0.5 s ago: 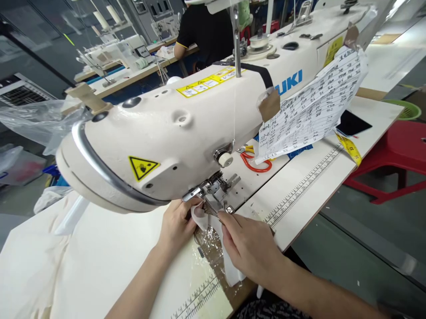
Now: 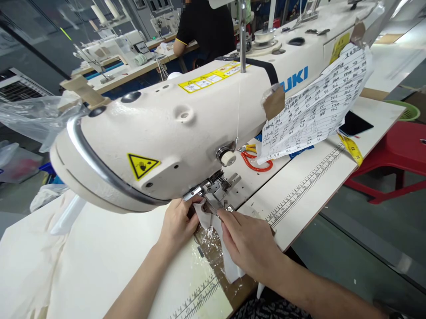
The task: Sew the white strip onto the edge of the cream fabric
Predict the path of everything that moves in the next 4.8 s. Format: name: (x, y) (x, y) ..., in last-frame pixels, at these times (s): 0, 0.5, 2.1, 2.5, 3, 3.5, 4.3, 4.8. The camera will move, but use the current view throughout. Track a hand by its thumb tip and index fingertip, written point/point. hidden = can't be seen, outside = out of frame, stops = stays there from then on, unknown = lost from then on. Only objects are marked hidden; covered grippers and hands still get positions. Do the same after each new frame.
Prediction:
wooden-handled awl: (219, 215) (220, 215) (286, 292) (266, 273) (261, 261) (244, 254) (226, 234) (218, 240)
cream fabric piece: (222, 243) (222, 242) (265, 307) (249, 309) (244, 284) (235, 276) (222, 259) (214, 258)
white strip: (260, 290) (260, 290) (243, 240) (243, 242) (237, 239) (229, 232) (220, 222) (217, 224)
left hand: (201, 205)/(201, 200) (196, 204)/(198, 202) (207, 229)/(210, 207) (206, 229)/(209, 207) (202, 223)/(208, 208) (198, 221)/(205, 207) (200, 222)/(208, 210) (199, 219)/(204, 202)
right hand: (226, 222)/(218, 213) (226, 223)/(219, 215) (284, 298)/(269, 293) (263, 292)/(253, 282) (259, 274)/(247, 265) (251, 263)/(233, 252) (236, 241)/(222, 237) (232, 249)/(214, 241)

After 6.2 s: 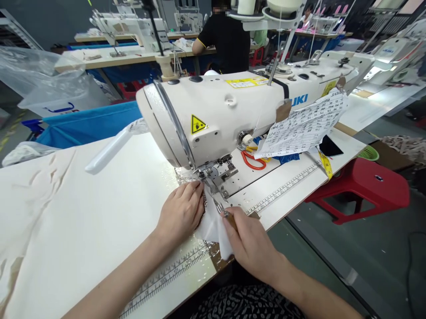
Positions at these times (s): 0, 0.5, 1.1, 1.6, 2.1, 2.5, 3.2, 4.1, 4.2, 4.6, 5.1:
wooden-handled awl: (222, 213) (186, 251) (219, 195) (218, 194) (217, 193) (217, 192) (218, 192) (227, 224) (237, 239) (239, 236) (236, 235)
cream fabric piece: (213, 225) (199, 209) (203, 208) (203, 207) (203, 206) (204, 206) (205, 208) (215, 227) (218, 230) (222, 234) (222, 237)
white strip: (237, 218) (245, 221) hidden hidden hidden hidden hidden (236, 209) (235, 214) (232, 214) (229, 212)
left hand: (202, 198)/(205, 184) (202, 184)/(202, 185) (199, 183)/(199, 184) (198, 183)/(198, 184) (198, 183)/(200, 183) (197, 183)/(198, 184) (193, 187)/(199, 183) (197, 192)/(210, 188) (199, 195)/(210, 188) (203, 204)/(210, 188) (203, 202)/(208, 185)
right hand: (228, 221)/(220, 218) (205, 255)/(184, 247) (224, 205)/(218, 197) (223, 204)/(217, 196) (221, 203)/(217, 194) (222, 203)/(216, 195) (223, 202)/(216, 193) (235, 231)/(226, 226) (246, 245)/(235, 243) (252, 240)/(236, 229) (248, 240)/(233, 230)

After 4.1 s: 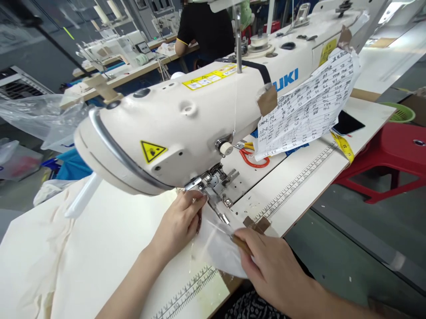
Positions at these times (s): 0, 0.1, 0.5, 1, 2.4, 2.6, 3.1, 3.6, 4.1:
wooden-handled awl: (233, 237) (246, 254) (247, 252) (243, 251) (221, 222) (219, 219) (225, 227) (288, 254) (274, 261)
cream fabric piece: (220, 244) (224, 245) (231, 246) (235, 249) (226, 233) (222, 226) (226, 230) (225, 221) (213, 213)
white strip: (237, 223) (238, 229) (233, 231) (231, 227) hidden hidden hidden (249, 245) (253, 248)
left hand: (195, 207)/(209, 200) (198, 210)/(210, 200) (204, 219)/(210, 199) (204, 217)/(207, 197) (208, 220)/(211, 200) (204, 215)/(208, 197) (209, 219)/(210, 204) (218, 224)/(214, 202) (222, 268)/(220, 234)
right hand: (243, 246)/(232, 240) (257, 260)/(245, 259) (263, 256)/(242, 245) (258, 256)/(240, 246) (234, 231)/(226, 227) (230, 226)/(222, 222) (232, 236)/(225, 239) (285, 259)/(275, 259) (272, 263)/(268, 256)

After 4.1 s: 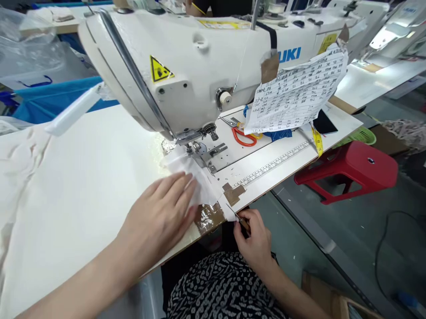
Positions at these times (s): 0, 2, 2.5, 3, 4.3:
wooden-handled awl: (241, 220) (242, 224) (244, 222) (253, 232) (232, 179)
white strip: (226, 207) (227, 206) (227, 204) (227, 203) (220, 200)
left hand: (198, 209)/(201, 185) (227, 218)/(225, 229) (227, 225)/(224, 216) unknown
right hand: (239, 221)/(237, 216) (232, 223)/(232, 223) (234, 222)/(232, 222) (246, 232)/(238, 230) (226, 180)/(219, 180)

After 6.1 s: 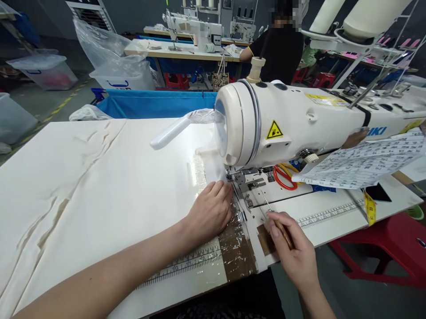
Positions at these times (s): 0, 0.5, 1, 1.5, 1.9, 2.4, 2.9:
wooden-handled awl: (275, 221) (238, 216) (237, 212) (243, 227) (250, 221) (251, 219) hidden
cream fabric piece: (213, 170) (211, 166) (210, 164) (208, 158) (207, 151) stops
cream fabric piece: hidden hidden hidden hidden hidden (4, 230) (67, 270)
left hand: (232, 203)/(232, 187) (230, 200)/(232, 191) (229, 199)/(233, 187) (218, 184)/(220, 174) (188, 208)/(194, 192) outside (90, 272)/(107, 267)
right hand: (272, 227)/(266, 216) (236, 218)/(229, 204) (236, 215)/(228, 202) (239, 227)/(229, 213) (250, 235)/(240, 221) (249, 233)/(247, 208) (206, 231)/(201, 212)

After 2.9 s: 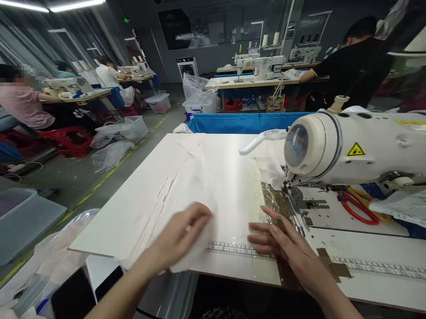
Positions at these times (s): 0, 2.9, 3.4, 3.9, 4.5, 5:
wooden-handled awl: hidden hidden hidden hidden (350, 285) (347, 294)
cream fabric piece: (194, 213) (298, 246) (301, 244) (311, 250) (317, 254) (309, 258)
left hand: (205, 218)/(208, 221) (290, 216)/(290, 199) (297, 227)/(295, 210) (296, 226)/(294, 208) (290, 216)/(293, 203) (283, 212)/(290, 202)

